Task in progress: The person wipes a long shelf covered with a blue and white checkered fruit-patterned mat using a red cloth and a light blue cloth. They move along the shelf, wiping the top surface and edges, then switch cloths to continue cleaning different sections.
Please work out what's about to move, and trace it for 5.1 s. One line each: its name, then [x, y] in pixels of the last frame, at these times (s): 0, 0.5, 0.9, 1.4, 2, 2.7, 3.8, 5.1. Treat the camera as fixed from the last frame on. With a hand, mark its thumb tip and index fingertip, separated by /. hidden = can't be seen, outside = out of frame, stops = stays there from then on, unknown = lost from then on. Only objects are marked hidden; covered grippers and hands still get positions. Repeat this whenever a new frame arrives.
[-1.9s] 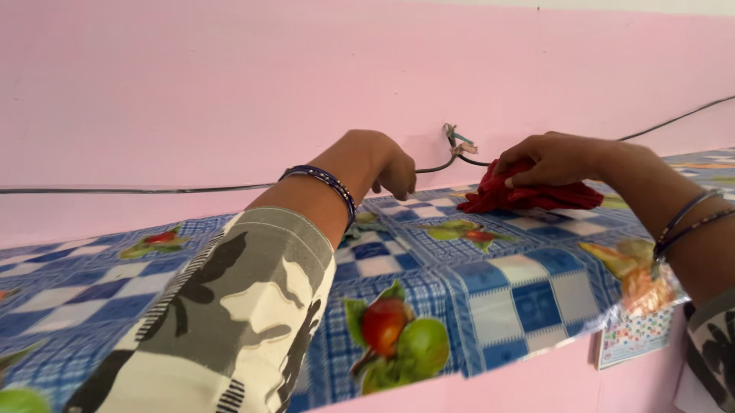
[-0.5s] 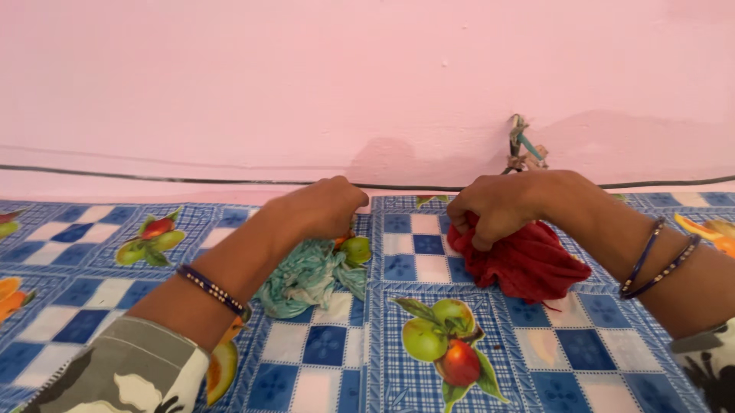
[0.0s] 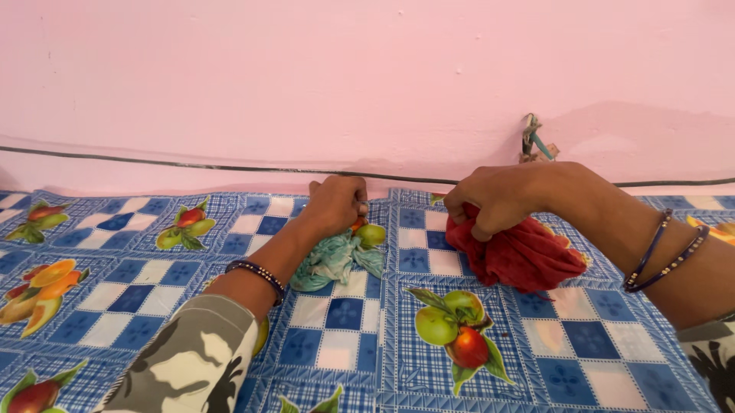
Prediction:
red cloth: [517, 252] [474, 248] [466, 262] [389, 270] [389, 270] [389, 270] [551, 232] [450, 225]
light blue cloth: [333, 262] [333, 262] [333, 262] [333, 262] [276, 256] [289, 225] stops
left hand: [361, 207]/[360, 206] [363, 208]/[356, 202] [367, 223]/[353, 225] [236, 205]/[213, 186] [235, 213]/[218, 197] [239, 204]/[241, 205] [378, 217]/[379, 190] [376, 218]/[379, 192]
right hand: [489, 238]/[467, 223] [455, 230]/[433, 215] [433, 260]/[430, 234] [338, 257]/[328, 217] [304, 288]/[285, 251] [317, 250]/[311, 224] [517, 216]/[518, 195] [434, 211]/[426, 199]

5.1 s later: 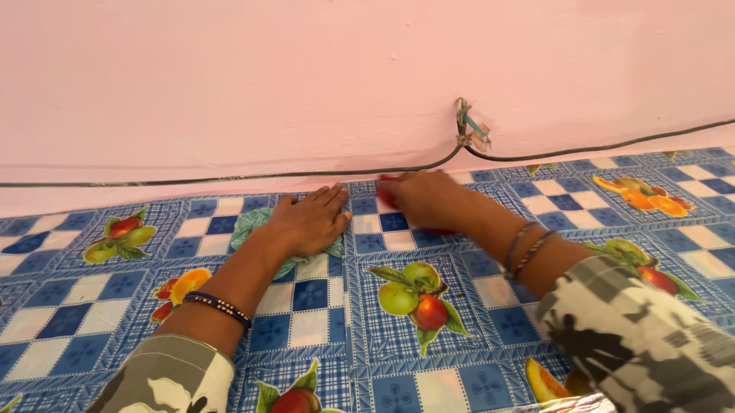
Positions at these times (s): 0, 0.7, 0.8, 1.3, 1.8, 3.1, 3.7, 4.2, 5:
red cloth: [416, 209] [469, 212] [520, 203] [388, 250] [607, 238] [397, 208] [449, 208] [430, 195] [375, 203]
left hand: [344, 215]/[344, 191] [348, 216]/[346, 191] [348, 216]/[346, 190] [352, 212]/[350, 187] [356, 213]/[355, 187] [355, 210]/[340, 192] [355, 212]/[335, 191] [378, 198]/[376, 170] [350, 131]/[349, 147]
right hand: [398, 202]/[390, 192] [449, 203]/[435, 186] [499, 200]/[482, 182] [397, 261]/[375, 235] [554, 209]/[540, 191] [363, 198]/[358, 183] [411, 195]/[406, 187] [417, 161]/[401, 169] [398, 154]/[394, 172]

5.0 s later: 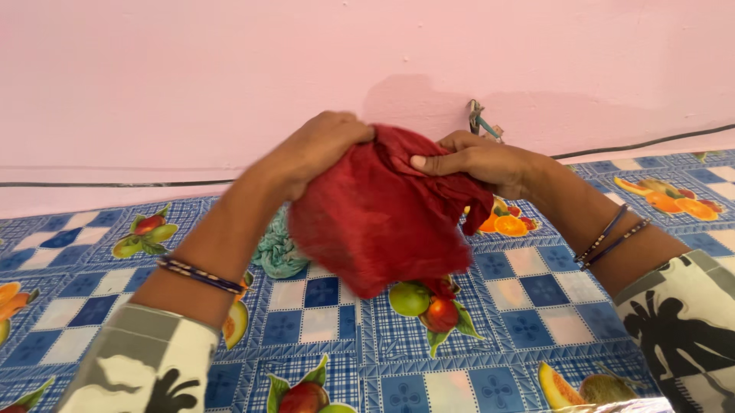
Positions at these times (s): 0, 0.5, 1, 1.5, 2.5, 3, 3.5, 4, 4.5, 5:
red cloth: [385, 212] [316, 252] [295, 236] [292, 245] [561, 143] [525, 245] [538, 248] [563, 233] [585, 257] [594, 268]
left hand: [365, 137]/[365, 153] [402, 255]/[426, 239] [372, 206]/[378, 185] [344, 202]/[345, 191] [398, 243]/[406, 228] [404, 217]/[405, 193] [400, 208]/[397, 185] [401, 211]/[398, 184] [398, 209]/[395, 184] [415, 224]/[416, 197]
right hand: [412, 162]/[407, 179] [422, 207]/[406, 194] [417, 216]/[399, 194] [417, 215]/[399, 192] outside [424, 220]/[409, 180] [450, 213]/[433, 175] [451, 201]/[438, 182] [567, 187]/[545, 163] [505, 225]/[489, 195]

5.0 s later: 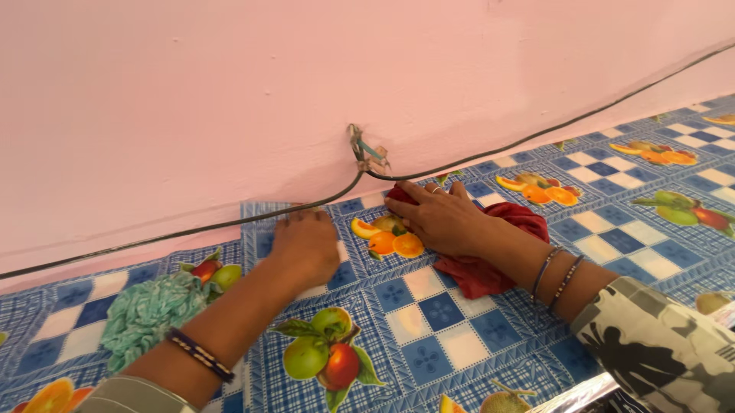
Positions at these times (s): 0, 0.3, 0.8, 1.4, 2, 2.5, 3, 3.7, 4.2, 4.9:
red cloth: [491, 250] [490, 248] [547, 219] [568, 206] [600, 192] [609, 189] [582, 189] [638, 181] [650, 178] [607, 215]
left hand: [329, 245]/[326, 217] [421, 215]/[401, 190] [415, 223]/[396, 200] [465, 214]/[442, 187] [456, 216]/[434, 193] [460, 220]/[439, 196] [488, 204]/[469, 181] [487, 208]/[468, 187] [487, 207]/[469, 187] [499, 217]/[481, 189]
right hand: [412, 227]/[393, 202] [435, 212]/[415, 186] [518, 183]/[501, 165] [478, 211]/[452, 186] [498, 190]/[480, 177] [524, 185]/[506, 166] [493, 206]/[474, 184] [553, 179]/[536, 167] [586, 170]/[561, 153] [535, 205]/[523, 185]

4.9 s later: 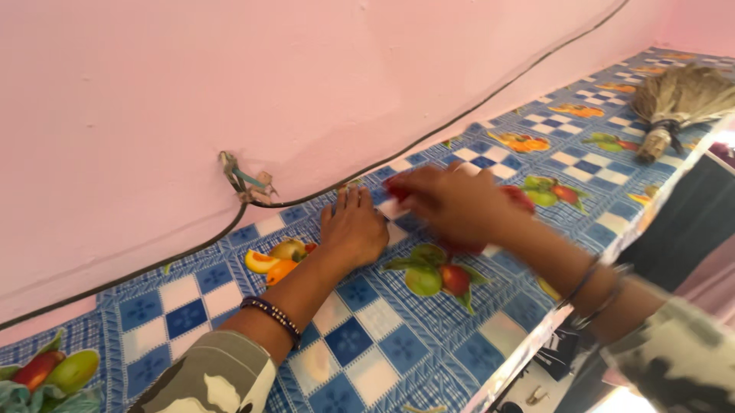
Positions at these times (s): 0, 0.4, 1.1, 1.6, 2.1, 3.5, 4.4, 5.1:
red cloth: [477, 209] [480, 195] [457, 203] [487, 183] [519, 164] [501, 204] [517, 155] [556, 163]
right hand: [412, 206]/[400, 183] [463, 201]/[456, 185] [421, 207]/[429, 184] [461, 180]/[450, 169] [505, 156]/[496, 145] [488, 208]/[477, 190] [505, 153]/[517, 145] [542, 165]/[559, 152]

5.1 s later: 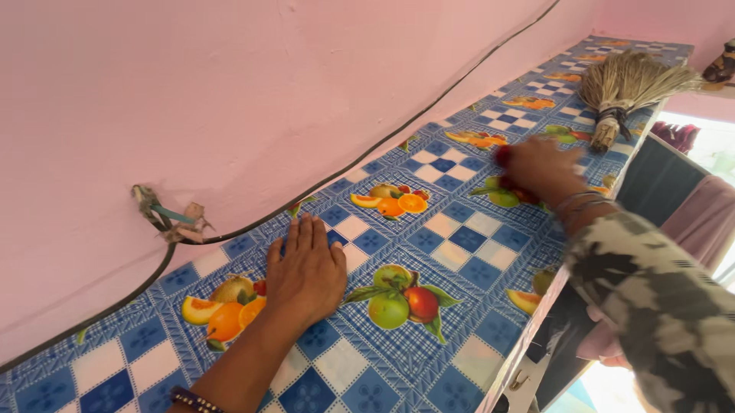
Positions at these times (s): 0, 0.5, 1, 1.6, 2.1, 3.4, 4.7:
red cloth: [517, 172] [392, 220] [567, 184] [433, 217] [344, 259] outside outside
left hand: [335, 244]/[314, 217] [337, 243]/[315, 217] [336, 244]/[314, 217] [316, 230]/[317, 200] [185, 361]/[181, 316] outside unknown
right hand: [503, 175]/[518, 161] [396, 213]/[385, 194] [554, 190]/[546, 173] [422, 187]/[407, 177] [315, 231]/[297, 214] outside outside

